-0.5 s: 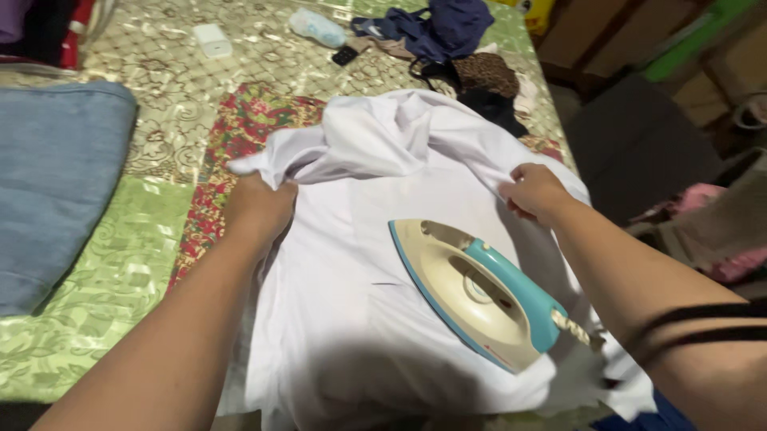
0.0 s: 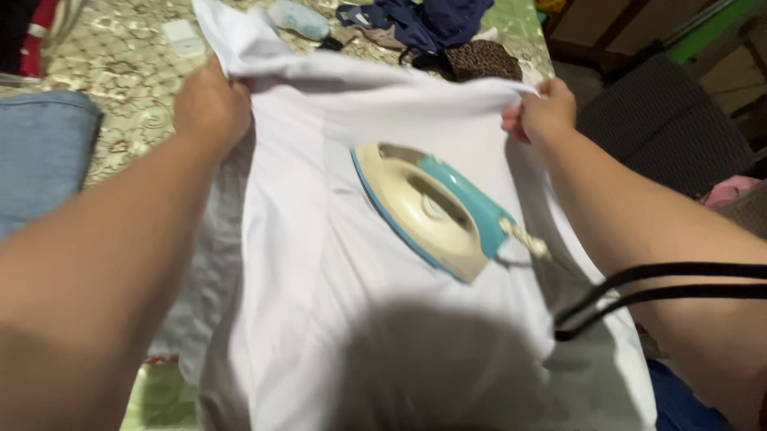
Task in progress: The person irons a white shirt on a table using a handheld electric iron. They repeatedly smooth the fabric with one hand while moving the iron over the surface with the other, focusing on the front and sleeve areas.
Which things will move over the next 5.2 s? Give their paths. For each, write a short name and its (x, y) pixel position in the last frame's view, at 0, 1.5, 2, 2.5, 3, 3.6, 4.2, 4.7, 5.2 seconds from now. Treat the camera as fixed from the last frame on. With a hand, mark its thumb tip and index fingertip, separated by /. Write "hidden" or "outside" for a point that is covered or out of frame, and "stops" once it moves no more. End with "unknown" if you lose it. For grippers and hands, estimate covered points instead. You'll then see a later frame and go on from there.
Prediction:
white shirt: (372, 245) (367, 255) (368, 301) (370, 316) (368, 254) (360, 250) (359, 319) (381, 333) (378, 224)
cream and teal electric iron: (429, 210) (460, 304) (363, 244) (337, 246) (476, 260) (487, 288) (329, 228) (352, 234) (393, 293)
left hand: (238, 86)/(229, 69) (208, 210)/(191, 214) (202, 215)/(188, 218) (193, 205)/(182, 203) (187, 208)/(177, 206) (187, 204)/(179, 200) (191, 270)/(156, 254) (202, 346)/(170, 322) (219, 330)/(195, 333)
right hand: (526, 95)/(530, 89) (440, 283)/(454, 252) (329, 226)/(336, 197) (287, 237)/(298, 202) (455, 233)/(470, 205) (464, 276)/(473, 242) (273, 214)/(288, 177) (319, 234)/(327, 193) (392, 324)/(374, 272)

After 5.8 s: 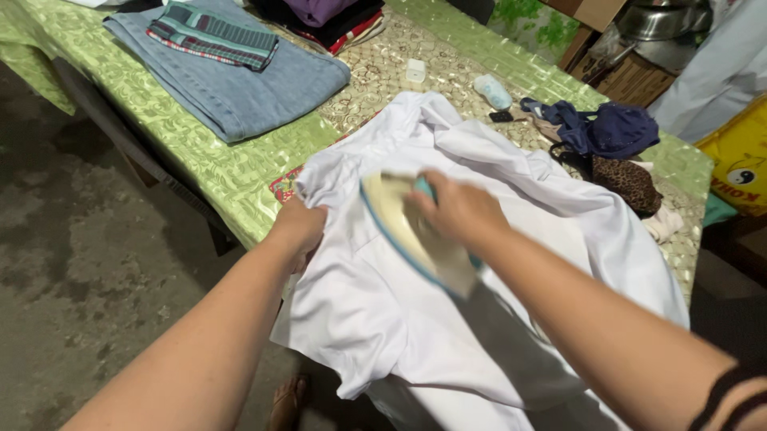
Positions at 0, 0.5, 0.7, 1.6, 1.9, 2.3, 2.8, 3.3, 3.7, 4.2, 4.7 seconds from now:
white shirt: (503, 210) (498, 214) (499, 227) (450, 171) (442, 164) (430, 164) (442, 176) (451, 188) (453, 202) (434, 224) (425, 215)
cream and teal electric iron: (422, 232) (415, 265) (384, 241) (425, 230) (405, 218) (403, 215) (367, 207) (413, 239) (414, 243) (538, 251) (511, 268)
left hand: (327, 205)/(315, 203) (325, 177)/(308, 157) (302, 173)/(288, 152) (289, 152)/(274, 149) (295, 130)/(278, 120) (310, 106)/(300, 91) (343, 140)/(334, 140) (354, 159)/(337, 149) (361, 176)/(341, 145) (377, 123)/(383, 122) (398, 156)/(417, 145)
right hand: (412, 198)/(424, 181) (406, 244)/(410, 220) (362, 225)/(363, 202) (416, 209)/(425, 191) (398, 200)/(405, 185) (399, 191)/(416, 179) (364, 184)/(379, 174) (420, 216)/(439, 208) (417, 220)/(436, 213) (555, 215)/(580, 218) (521, 247)/(541, 242)

